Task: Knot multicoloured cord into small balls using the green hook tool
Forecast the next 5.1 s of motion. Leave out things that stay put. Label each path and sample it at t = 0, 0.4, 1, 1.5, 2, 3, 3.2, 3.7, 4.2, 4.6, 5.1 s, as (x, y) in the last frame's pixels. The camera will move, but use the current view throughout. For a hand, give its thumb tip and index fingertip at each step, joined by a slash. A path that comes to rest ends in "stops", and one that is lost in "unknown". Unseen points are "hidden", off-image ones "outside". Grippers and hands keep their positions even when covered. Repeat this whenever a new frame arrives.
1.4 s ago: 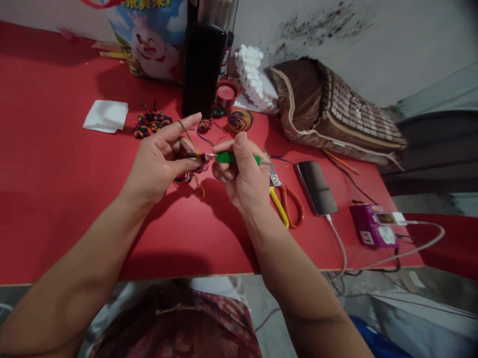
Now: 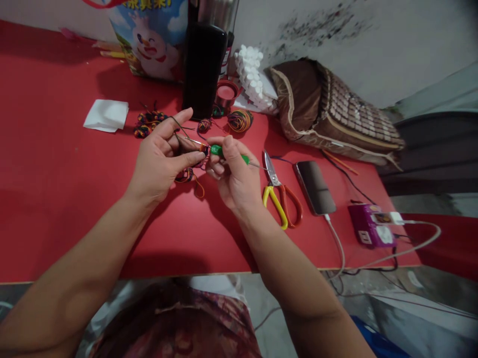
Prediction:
green-handled hook tool: (228, 154) (227, 164) (233, 162) (246, 161) (251, 159) (229, 154) (230, 154) (238, 154) (243, 154) (246, 155) (237, 155)
multicoloured knotted cord piece: (200, 156) (199, 157) (193, 152) (190, 156) (189, 160) (200, 154) stops
left hand: (209, 155)/(197, 115) (209, 154)/(196, 113) (200, 154)/(194, 116) (197, 156)/(198, 120) (198, 163)/(205, 128) (204, 152)/(195, 113) (203, 151)/(193, 111) (204, 152)/(193, 107) (206, 151)/(194, 106) (208, 151)/(196, 107) (207, 154)/(185, 92)
right hand: (227, 127)/(208, 144) (207, 146)/(200, 147) (223, 144)/(210, 145) (234, 136)/(220, 148) (240, 132)/(226, 150) (231, 124)/(211, 140) (234, 121)/(212, 140) (236, 120)/(219, 147) (243, 118)/(223, 144) (239, 122)/(224, 147) (230, 126)/(217, 145)

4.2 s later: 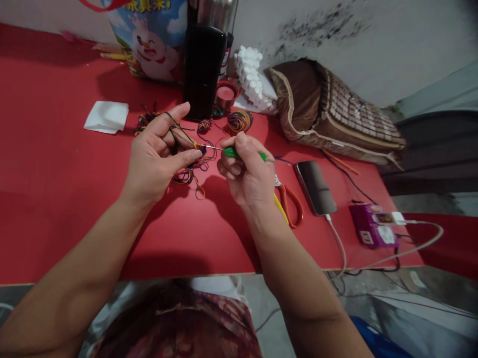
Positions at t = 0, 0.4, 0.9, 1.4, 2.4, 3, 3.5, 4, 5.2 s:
green-handled hook tool: (243, 154) (246, 156) (237, 156) (232, 159) (228, 166) (238, 164) (246, 165) (249, 163) (226, 159)
multicoloured knotted cord piece: (198, 154) (197, 155) (200, 156) (201, 158) (198, 162) (190, 154) (188, 159) (186, 164) (195, 160)
left hand: (206, 151)/(194, 107) (208, 152)/(195, 107) (207, 155)/(185, 92) (210, 158)/(183, 96) (208, 159)/(196, 111) (197, 155)/(192, 108) (193, 159)/(196, 114) (194, 165)/(204, 123) (201, 150)/(184, 100)
right hand: (243, 119)/(223, 144) (239, 123)/(224, 148) (229, 127)/(217, 146) (223, 139)/(211, 146) (221, 156)/(200, 148) (231, 146)/(213, 150) (236, 143)/(218, 152) (241, 133)/(221, 154) (221, 131)/(202, 152)

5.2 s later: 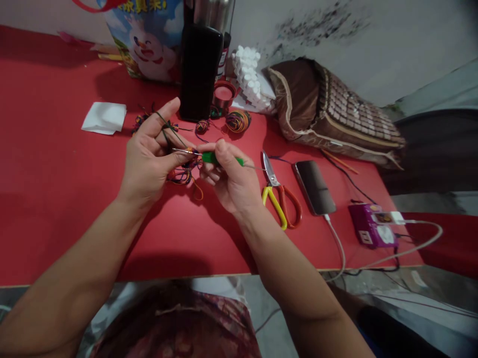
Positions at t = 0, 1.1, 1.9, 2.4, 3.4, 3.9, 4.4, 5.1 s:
green-handled hook tool: (222, 159) (230, 154) stops
left hand: (198, 151)/(181, 101) (204, 156)/(189, 108) (199, 149)/(182, 103) (200, 151)/(184, 104) (203, 151)/(186, 103) (202, 145)/(193, 145) (203, 146)/(193, 141) (211, 158)/(193, 143)
right hand: (217, 132)/(199, 153) (240, 120)/(206, 146) (228, 125)/(206, 144) (239, 116)/(201, 143) (229, 120)/(201, 146) (226, 123)/(205, 150) (235, 119)/(208, 147) (231, 133)/(206, 149)

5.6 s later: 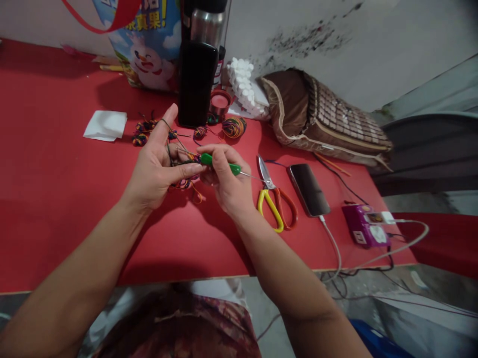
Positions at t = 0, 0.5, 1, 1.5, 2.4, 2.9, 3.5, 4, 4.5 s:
green-handled hook tool: (220, 164) (231, 162) (239, 157) (230, 165) (218, 172) (223, 172) (255, 145) (299, 132) (252, 146)
multicoloured knotted cord piece: (193, 166) (200, 164) (219, 163) (198, 163) (193, 160) (191, 164) (236, 146) (288, 131) (241, 145)
right hand: (211, 149)/(196, 151) (215, 149)/(194, 150) (232, 137)/(204, 153) (211, 149)/(196, 148) (206, 163)/(197, 151) (207, 160)/(194, 154) (257, 139)/(242, 126) (293, 130)/(283, 118) (255, 133)/(241, 131)

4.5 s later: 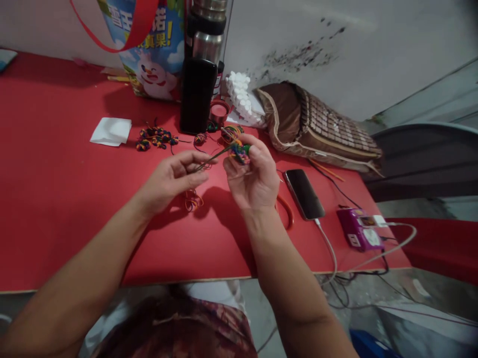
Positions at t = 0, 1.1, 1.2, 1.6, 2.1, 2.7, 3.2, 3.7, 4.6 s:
green-handled hook tool: (249, 151) (235, 171) (239, 166) (239, 166) (229, 173) (231, 173) (231, 172) (230, 171) (227, 170)
multicoloured knotted cord piece: (238, 150) (204, 176) (206, 169) (206, 164) (195, 172) (198, 168) (199, 167) (201, 159) (200, 162)
right hand: (251, 140)/(238, 138) (220, 161)/(212, 158) (223, 157)/(216, 151) (226, 153)/(217, 149) (212, 164)/(201, 155) (212, 162)/(200, 157) (214, 160)/(203, 154) (216, 159)/(205, 149) (215, 161)/(207, 152)

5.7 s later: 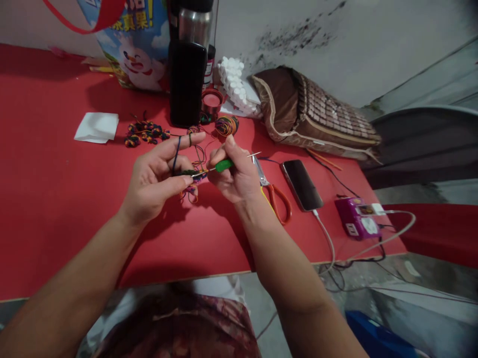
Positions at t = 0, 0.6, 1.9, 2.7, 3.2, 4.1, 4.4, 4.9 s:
green-handled hook tool: (227, 163) (232, 162) (206, 184) (237, 167) (233, 170) (224, 158) (222, 160) (218, 157)
multicoloured knotted cord piece: (193, 176) (190, 174) (187, 156) (187, 165) (185, 167) (192, 157) (188, 155) (185, 154)
left hand: (198, 176)/(202, 136) (195, 173)/(198, 130) (193, 156)/(185, 130) (190, 163)/(196, 129) (189, 164)/(197, 133) (198, 162)/(196, 130) (200, 158)/(186, 119) (194, 157)/(178, 116)
right hand: (229, 129)/(210, 164) (233, 127)/(214, 161) (182, 183)/(177, 164) (232, 132)/(207, 158) (229, 137)/(208, 163) (237, 117)/(210, 150) (231, 121)/(205, 150) (216, 131)/(201, 145)

